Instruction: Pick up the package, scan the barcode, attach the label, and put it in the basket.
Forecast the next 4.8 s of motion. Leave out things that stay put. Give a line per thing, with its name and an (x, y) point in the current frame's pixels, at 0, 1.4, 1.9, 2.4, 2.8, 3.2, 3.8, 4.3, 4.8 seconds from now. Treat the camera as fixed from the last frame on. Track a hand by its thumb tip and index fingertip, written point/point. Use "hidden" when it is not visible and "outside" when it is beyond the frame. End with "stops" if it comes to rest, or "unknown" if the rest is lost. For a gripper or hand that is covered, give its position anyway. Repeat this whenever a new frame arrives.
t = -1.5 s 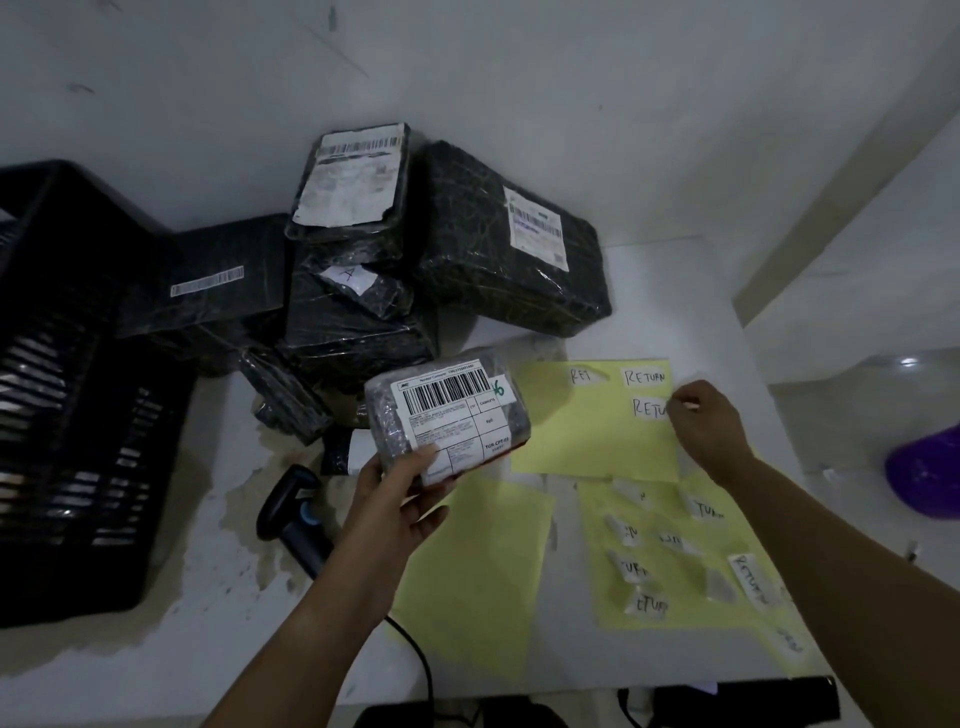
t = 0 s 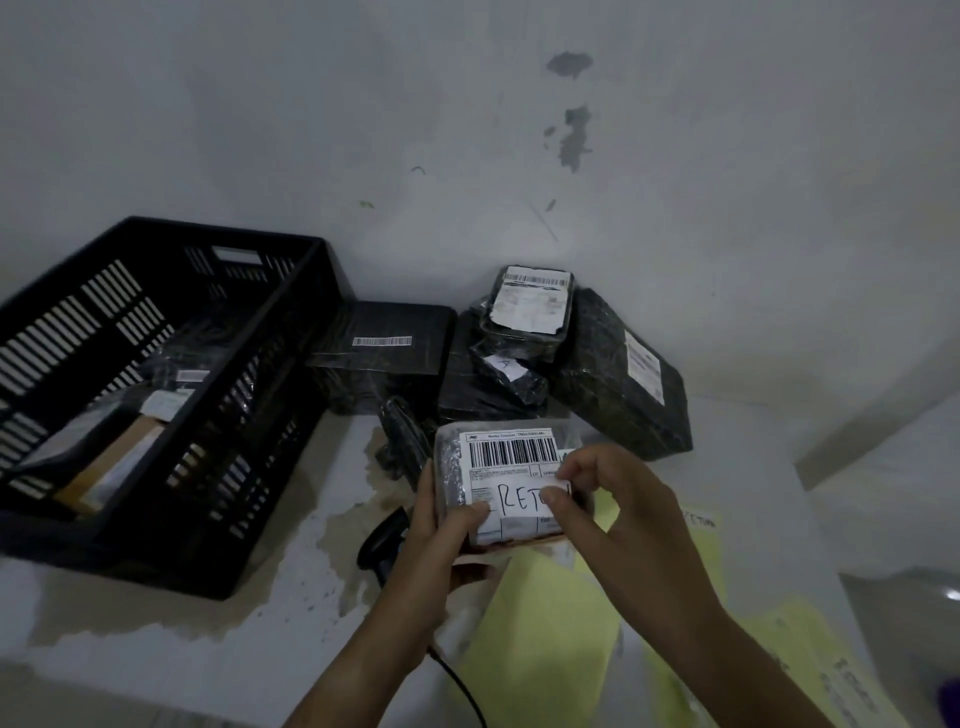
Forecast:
gray wrapped package with red fragile tape: (507, 480) (508, 468) (508, 457) (512, 454) (497, 454) (414, 432) (154, 314) (176, 297) (171, 305)
white handwritten RETURN label: (533, 498) (515, 497) (516, 485) (519, 477) (500, 478) (425, 445) (177, 305) (169, 286) (165, 294)
left hand: (499, 507)/(463, 452) (499, 484)/(458, 435) (504, 473)/(463, 424) (479, 459)/(468, 425) (447, 457)/(441, 416) (303, 445)/(306, 398) outside outside outside
right hand: (547, 493)/(562, 489) (537, 470)/(577, 413) (532, 463)/(574, 406) (548, 454)/(584, 398) (548, 458)/(567, 396) (453, 427)/(451, 404) (201, 307)/(182, 308) (173, 275)/(216, 292) (178, 278)/(227, 297)

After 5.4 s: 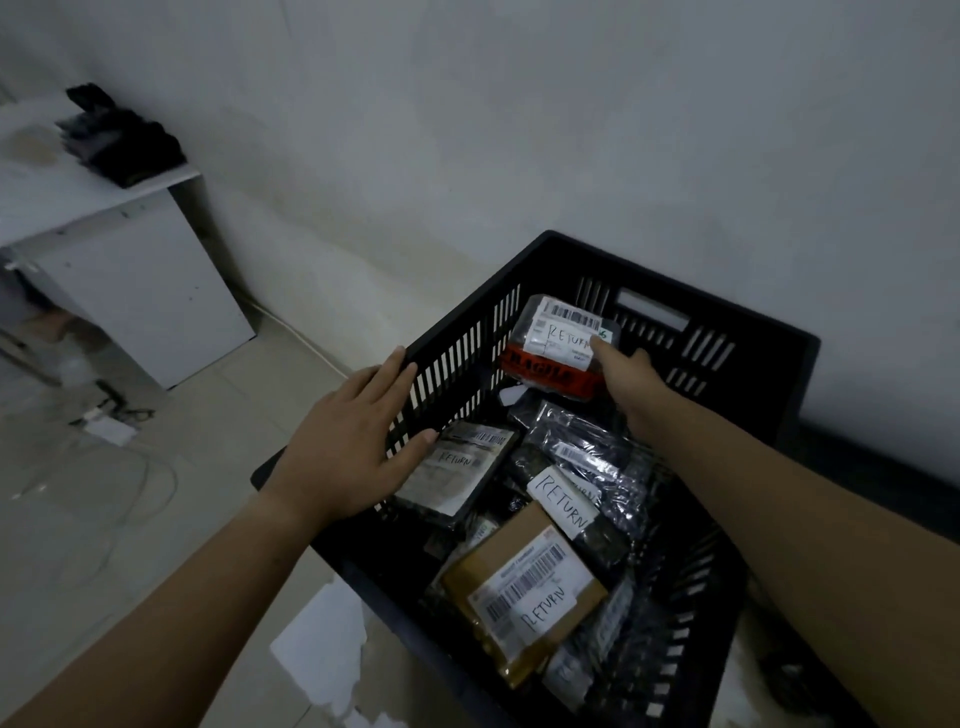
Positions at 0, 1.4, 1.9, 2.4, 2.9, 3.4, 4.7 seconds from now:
flat black package with large white shipping label: hidden outside outside outside (800, 714) (744, 721) (789, 717)
left hand: (431, 425)/(412, 357) (902, 666)/(831, 572) (919, 676)/(837, 567) outside outside outside outside
right hand: (596, 333)/(633, 348) outside outside outside outside outside outside

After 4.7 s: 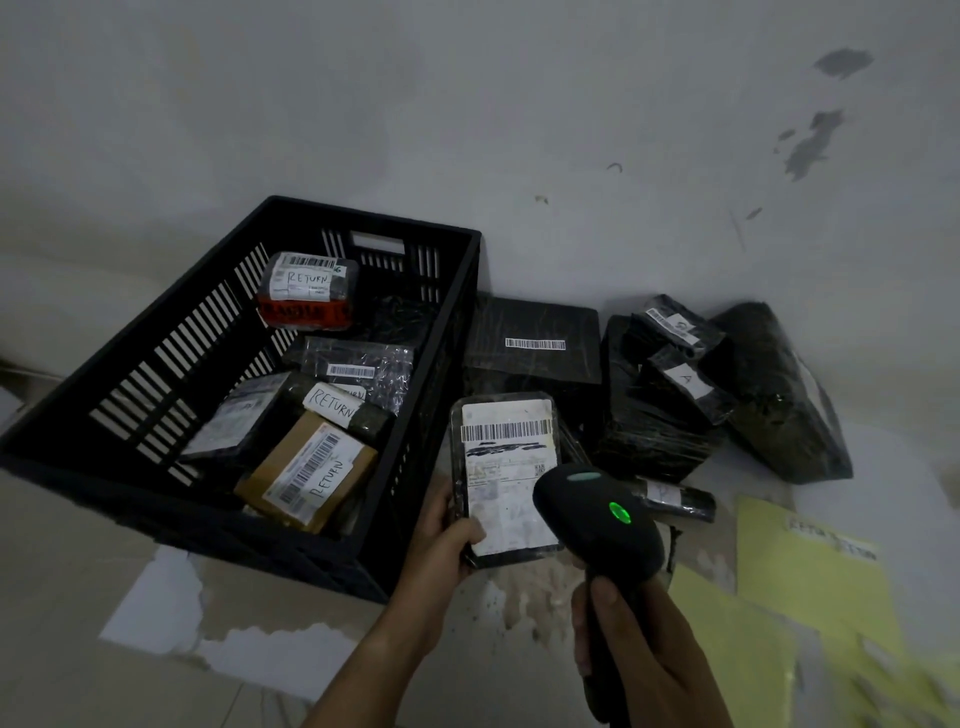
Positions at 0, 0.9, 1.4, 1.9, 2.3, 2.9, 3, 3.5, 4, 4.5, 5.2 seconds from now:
flat black package with large white shipping label: (509, 477) (505, 468) (498, 465) (503, 475) (522, 499) (659, 565) (690, 572) (781, 563) (776, 540) (768, 527) (741, 522)
black handheld barcode scanner: (603, 552) (586, 536) (603, 507) (564, 570) (548, 606) (531, 561) stops
white handwritten RETURN label: (809, 530) (809, 530) (809, 530) (809, 530) (809, 530) (809, 530) (809, 530) (809, 530) (812, 529) (882, 524) (776, 537)
left hand: (483, 534)/(481, 473) (482, 526)/(489, 467) (474, 520)/(467, 464) (474, 525)/(473, 477) (485, 551)/(497, 509) (626, 609)/(628, 562) (660, 615)/(656, 569) (756, 605)/(752, 567) (757, 587)/(748, 545) (743, 577)/(735, 532) (758, 593)/(694, 504)
right hand: (595, 591)/(567, 587) (589, 600)/(554, 549) (588, 535)/(580, 527) (538, 613)/(556, 547) (529, 619)/(549, 565) (662, 700)/(666, 616) (719, 713)/(729, 633) (856, 603)/(852, 563) (823, 573)/(812, 536) (878, 524)/(879, 521) (800, 537)/(810, 525)

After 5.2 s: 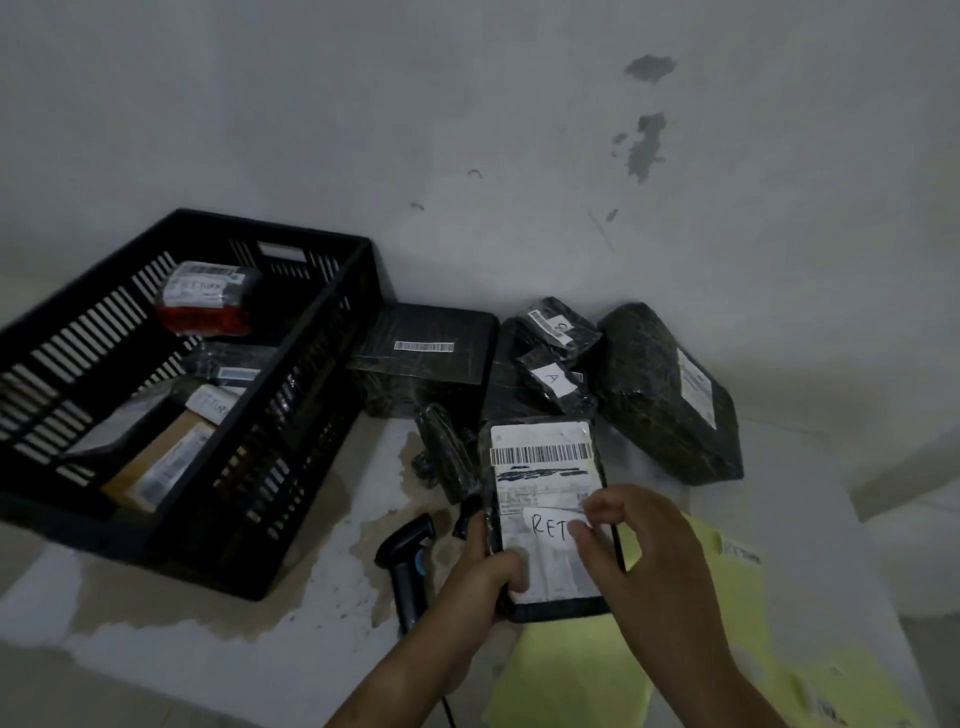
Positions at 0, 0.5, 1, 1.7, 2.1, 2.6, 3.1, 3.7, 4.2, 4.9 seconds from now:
flat black package with large white shipping label: (547, 515) (508, 504) (501, 492) (488, 478) (483, 470) (352, 397) (151, 350) (112, 388) (91, 390) (100, 393)
white handwritten RETURN label: (558, 527) (521, 521) (503, 507) (492, 493) (484, 484) (352, 417) (151, 352) (107, 389) (81, 390) (90, 391)
left hand: (533, 583)/(521, 499) (503, 510)/(493, 476) (487, 494)/(481, 472) (463, 464)/(471, 446) (449, 455)/(450, 431) (248, 403)/(275, 365) outside outside outside (243, 395)/(240, 346)
right hand: (575, 526)/(582, 514) (525, 525)/(533, 501) (504, 526)/(522, 466) (513, 467)/(517, 439) (506, 464)/(509, 431) (386, 447)/(396, 409) (163, 379)/(200, 344) (100, 390)/(153, 369) (89, 409)/(144, 386) (320, 478)/(341, 418)

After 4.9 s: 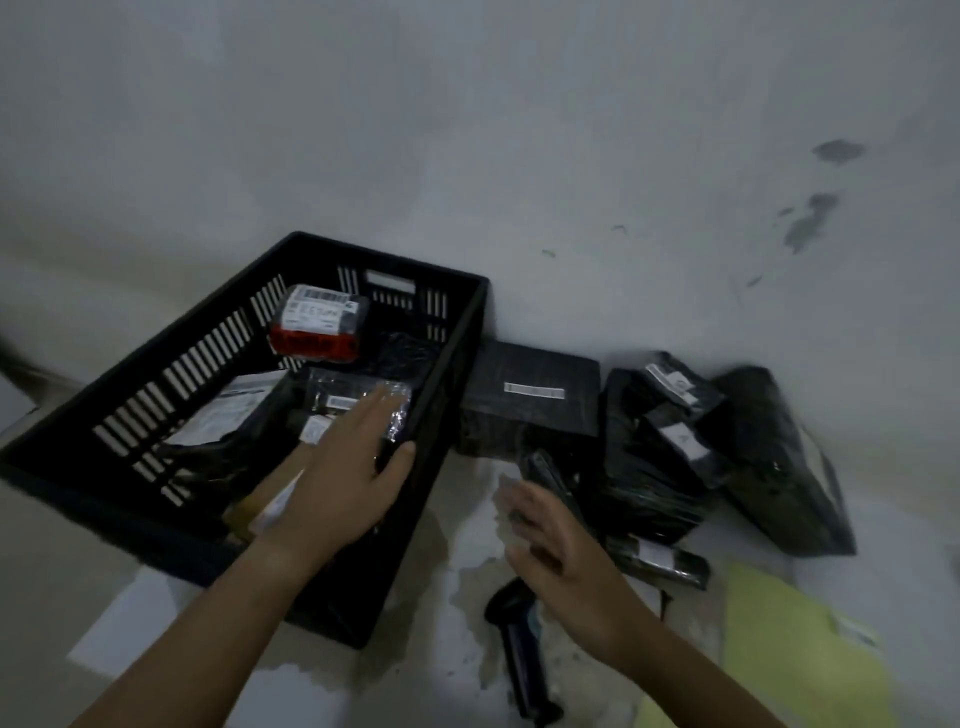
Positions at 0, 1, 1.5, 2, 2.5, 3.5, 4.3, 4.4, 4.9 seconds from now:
small black package marked A: (687, 444) (687, 445) (644, 508) (525, 568) (467, 543) (505, 558) (489, 565) stops
black handheld barcode scanner: (518, 638) (518, 638) (518, 638) (518, 638) (519, 622) outside outside outside (576, 727)
left hand: (410, 440)/(401, 388) (485, 444)/(476, 416) (523, 480)/(522, 436) (501, 566)/(494, 546) (438, 530)/(457, 537) (453, 551)/(489, 558) (437, 556)/(466, 564) stops
right hand: (505, 541)/(513, 475) (699, 485)/(722, 451) (668, 569)/(682, 514) (570, 609)/(568, 569) (500, 668)/(540, 609) outside/(593, 712) outside outside outside

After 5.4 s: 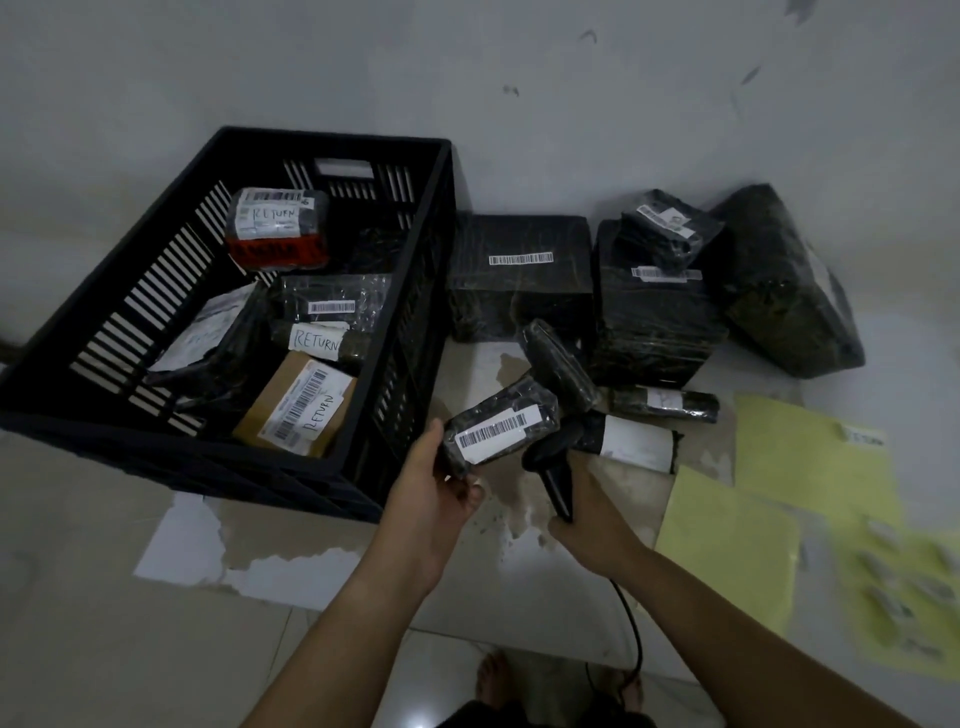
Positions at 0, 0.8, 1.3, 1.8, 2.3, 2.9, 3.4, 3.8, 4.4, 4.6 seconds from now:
small black package marked A: (499, 425) (587, 464) (734, 461) (774, 430) (808, 413) (754, 415) (727, 409) (717, 408) (711, 405) (730, 408)
black handheld barcode scanner: (554, 465) (512, 470) stops
white handwritten RETURN label: (864, 437) (864, 437) (864, 437) (860, 447) (865, 449) (892, 395) (751, 415) (723, 413) stops
left hand: (449, 420)/(481, 429) (557, 475)/(561, 451) (714, 487)/(708, 459) (763, 460)/(758, 432) (787, 447)/(785, 403) (730, 460)/(729, 400) (690, 386)/(699, 385) (716, 389)/(686, 378) (690, 385)/(682, 386) (708, 381)/(695, 382)
right hand: (550, 522)/(559, 452) (585, 554)/(602, 477) (875, 476)/(890, 455) (886, 446)/(880, 445) (889, 448)/(890, 450) (912, 396)/(936, 410) (768, 409)/(789, 406) (739, 410)/(760, 408) (770, 391)/(802, 330) (758, 410)/(762, 347)

